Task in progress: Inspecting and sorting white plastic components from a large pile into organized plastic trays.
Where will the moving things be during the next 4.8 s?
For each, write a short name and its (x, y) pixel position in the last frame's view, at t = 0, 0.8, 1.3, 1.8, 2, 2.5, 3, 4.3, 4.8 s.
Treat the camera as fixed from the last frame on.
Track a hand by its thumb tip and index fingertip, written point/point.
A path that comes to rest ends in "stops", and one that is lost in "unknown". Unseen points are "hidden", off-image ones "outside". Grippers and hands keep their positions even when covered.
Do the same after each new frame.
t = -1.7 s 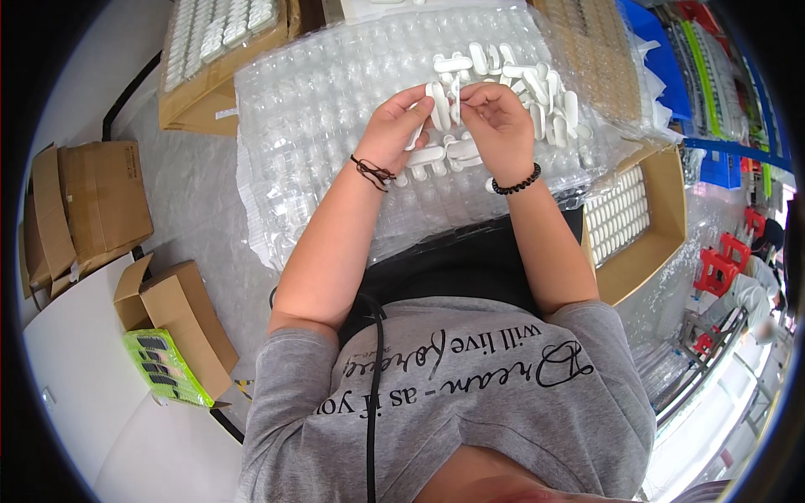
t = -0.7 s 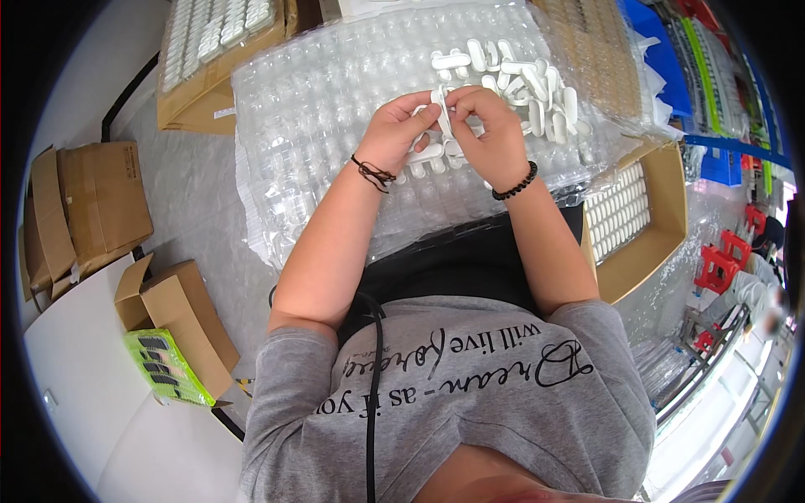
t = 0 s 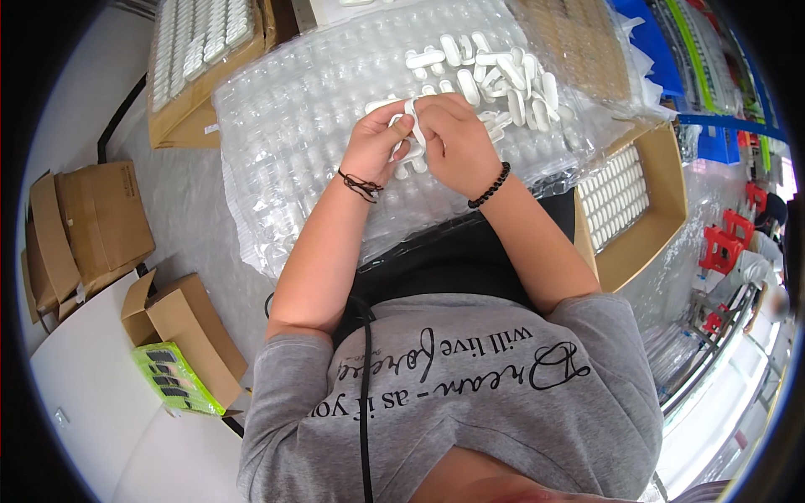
white oblong plastic shell: hidden hidden hidden (389, 136) hidden hidden hidden (386, 134) (374, 118)
left hand: (410, 117)/(416, 104) (410, 104)/(421, 102) (421, 108)/(436, 109) (398, 100)/(414, 95) (420, 113)/(434, 112) (412, 105)/(421, 101) (405, 107)/(420, 100) (400, 116)/(393, 109) (394, 100)/(386, 88)
right hand: (436, 133)/(432, 133) (428, 120)/(438, 120) (437, 103)/(432, 98) (448, 103)/(439, 94) (439, 111)/(430, 102) (422, 125)/(420, 109) (422, 128)/(417, 117) (483, 98)/(482, 82) (472, 72)/(482, 67)

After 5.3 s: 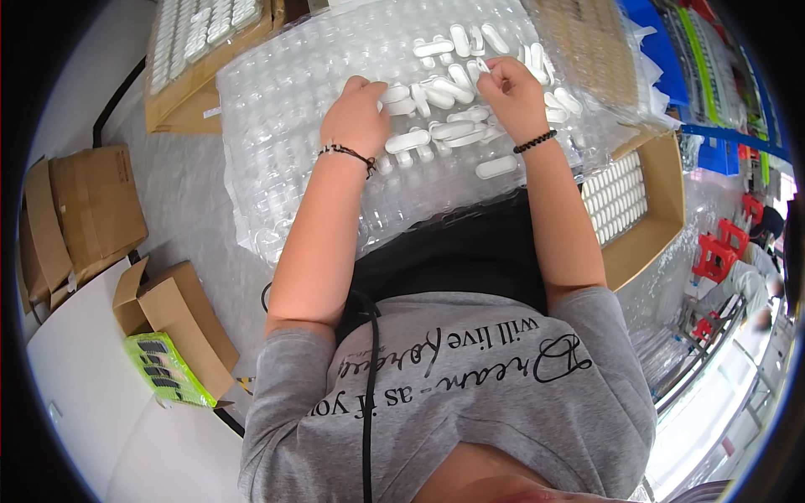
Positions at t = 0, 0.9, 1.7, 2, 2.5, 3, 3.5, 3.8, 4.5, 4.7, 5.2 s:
white oblong plastic shell: (394, 106) (404, 98) (408, 131) (406, 135) (403, 137) (383, 111) (398, 139) (405, 143) (393, 130) (394, 128) (398, 136)
white oval plastic shell: (484, 68) (431, 96) (431, 93) (426, 97) (414, 96) (374, 78) (399, 105) (403, 109) (382, 92) (382, 91) (393, 97)
white oblong plastic cover: hidden hidden hidden hidden hidden (450, 139) (460, 109) (432, 105) (426, 83) (425, 82) (434, 92)
left hand: (382, 112)/(382, 90) (418, 88)/(424, 87) (426, 98)/(433, 95) (424, 98)/(433, 94) (420, 99)/(425, 98) (380, 79)/(388, 68) (429, 114)/(432, 91) (438, 118)/(444, 96) (418, 93)/(417, 70) (417, 91)/(415, 69) (429, 104)/(430, 80)
right hand: (484, 82)/(496, 91) (436, 108)/(434, 85) (438, 107)/(434, 90) (434, 110)/(430, 98) (432, 109)/(422, 96) (455, 143)/(450, 130) (457, 119)/(446, 102) (443, 113)/(435, 106) (464, 138)/(453, 140) (463, 139)/(454, 140) (481, 121)/(476, 110)

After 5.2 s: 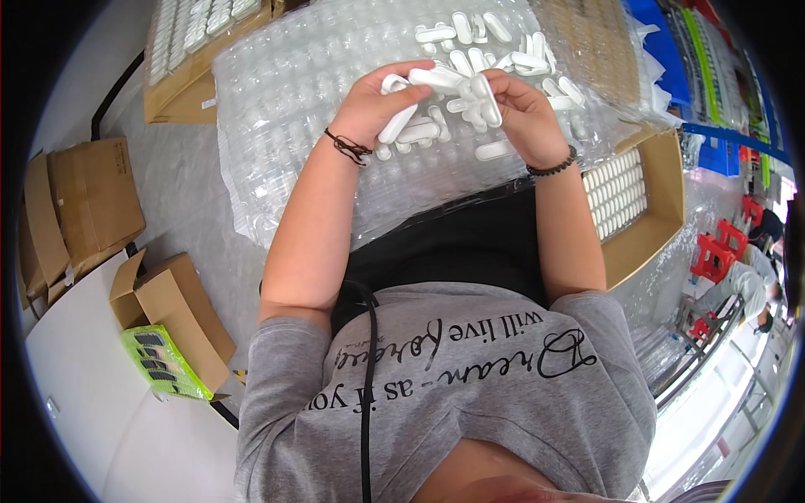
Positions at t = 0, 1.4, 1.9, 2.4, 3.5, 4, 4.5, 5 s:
white oblong plastic shell: (398, 123) (400, 127) (398, 129) (402, 137) (404, 138) (399, 137) (407, 141) (405, 145)
white oval plastic shell: (394, 84) (407, 83) (409, 86) (411, 91) (416, 93) (414, 90) (422, 96) (420, 99)
white oblong plastic cover: (435, 79) (437, 99) (432, 106) (432, 110) (443, 105) (437, 104) (443, 116) (440, 119)
white oval plastic shell: (487, 99) (479, 90) (468, 80) (461, 86) (503, 50) (470, 70) (468, 86) (457, 89)
left hand: (430, 91)/(432, 68) (430, 94)/(442, 91) (431, 96)/(438, 97) (433, 100)/(439, 101) (432, 97)/(445, 104) (433, 101)/(443, 107) (442, 102)/(449, 108) (440, 109)/(448, 104)
right hand: (482, 109)/(478, 99) (478, 96)/(483, 82) (447, 117)/(442, 98) (443, 118)/(443, 104) (459, 91)/(463, 80) (450, 104)/(446, 90) (455, 127)/(459, 117) (450, 134)/(455, 121)

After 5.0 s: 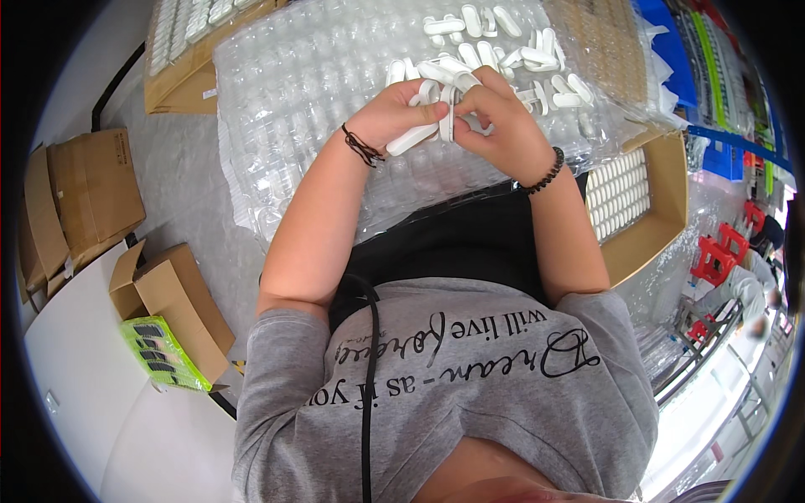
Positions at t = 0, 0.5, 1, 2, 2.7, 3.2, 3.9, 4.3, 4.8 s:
white oblong plastic shell: (411, 138) (413, 143) (407, 137) (414, 127) (420, 126) (424, 126) (420, 126) (392, 76) (359, 25)
white oval plastic shell: (428, 92) (425, 99) (420, 87) (416, 81) (418, 89) (419, 89) (418, 88) (411, 85) hidden
white oblong plastic cover: (448, 113) (449, 118) (446, 109) (454, 79) (447, 76) (452, 81) (457, 78) (448, 77) outside
white oval plastic shell: (467, 83) (461, 85) (475, 76) (508, 68) (508, 64) (493, 57) (493, 75) (483, 89) hidden
left hand: (449, 103)/(457, 98) (452, 114)/(455, 101) (439, 101)/(455, 97) (448, 95)/(456, 67) (453, 91)/(445, 70) (456, 98)/(454, 70) (453, 94)/(455, 70) (440, 82)/(442, 70) outside/(375, 5)
right hand: (458, 129)/(464, 116) (459, 133)/(464, 121) (454, 123)/(463, 113) (470, 94)/(474, 77) (483, 78)/(488, 70) (471, 90)/(471, 78) (471, 91)/(468, 72) (461, 94)/(457, 78) (473, 88)/(474, 62)

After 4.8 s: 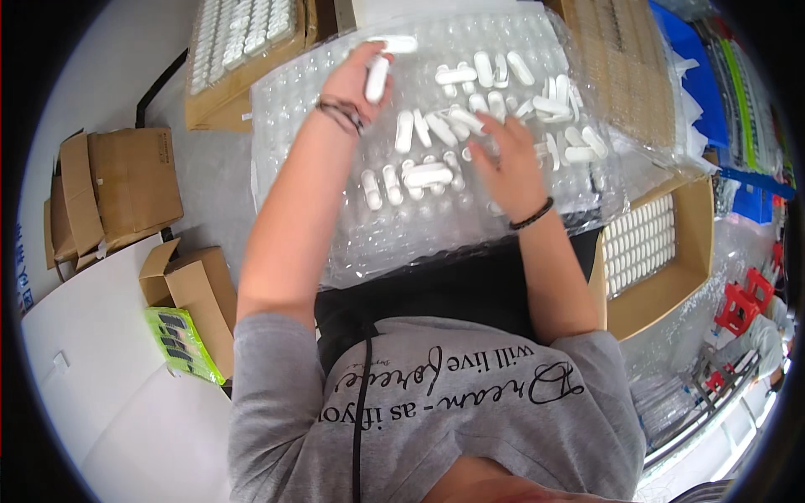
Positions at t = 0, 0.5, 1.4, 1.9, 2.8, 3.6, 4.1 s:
white oblong plastic shell: (376, 79) (395, 6) (412, 8) hidden hidden hidden hidden
white oblong plastic cover: (394, 44) outside outside hidden hidden hidden hidden
white oblong plastic cover: (404, 131) (404, 131) (404, 131) (415, 131) (418, 127) (449, 159) (449, 166)
thin white plastic shell: hidden hidden hidden (491, 135) (458, 167) stops
left hand: (385, 47)/(391, 59) outside (395, 7)/(388, 9) (424, 156)/(412, 139) (416, 136)/(406, 108) (447, 168)/(458, 144) (443, 168)/(459, 151)
right hand: (477, 149)/(480, 123) (486, 159)/(485, 129) (485, 168)/(482, 140) (495, 149)/(491, 133) (464, 175)/(460, 160) (465, 169)/(461, 156) (463, 180)/(459, 168)

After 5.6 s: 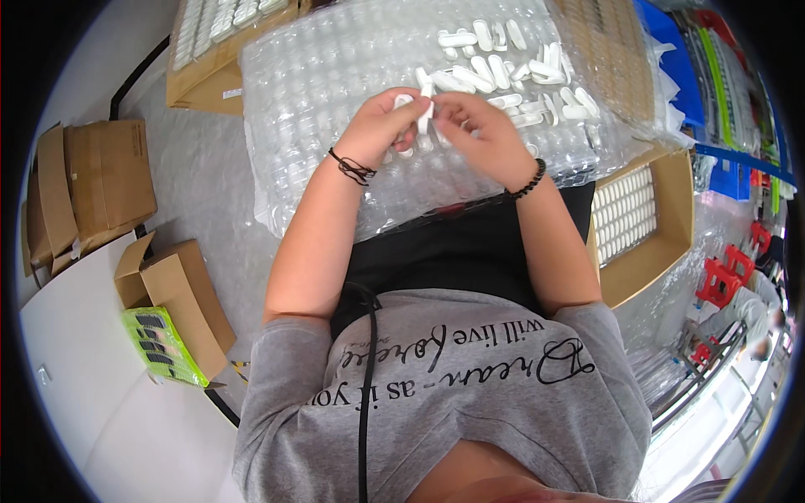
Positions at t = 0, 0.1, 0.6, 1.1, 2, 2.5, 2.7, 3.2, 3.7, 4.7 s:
white oblong plastic cover: (402, 106) (395, 101) (403, 113) (409, 112) (415, 114) (411, 102) (416, 107) (417, 111) (388, 91) hidden
thin white plastic shell: (425, 111) (420, 98) (430, 107) (438, 111) (436, 116) (436, 104) (438, 110) (436, 112) (396, 119) (400, 141)
thin white plastic shell: hidden hidden (505, 109) (457, 104) (443, 112) (459, 109) (444, 107) (442, 105) hidden hidden
left hand: (432, 109)/(435, 104) (420, 96)/(426, 97) (429, 102)/(433, 105) (432, 101)/(440, 103) (433, 109)/(444, 99) (432, 103)/(440, 97) (433, 104)/(443, 97) (435, 112)/(445, 101) (409, 95)/(410, 84) (434, 112)/(437, 103)
right hand: (450, 122)/(444, 115) (477, 106)/(476, 102) (494, 114)/(499, 113) (459, 115)/(460, 107) (449, 121)/(448, 109) (462, 110)/(463, 102) (452, 117)/(453, 107) (445, 124)/(446, 110) (508, 134)/(500, 122) (456, 114)/(444, 97)

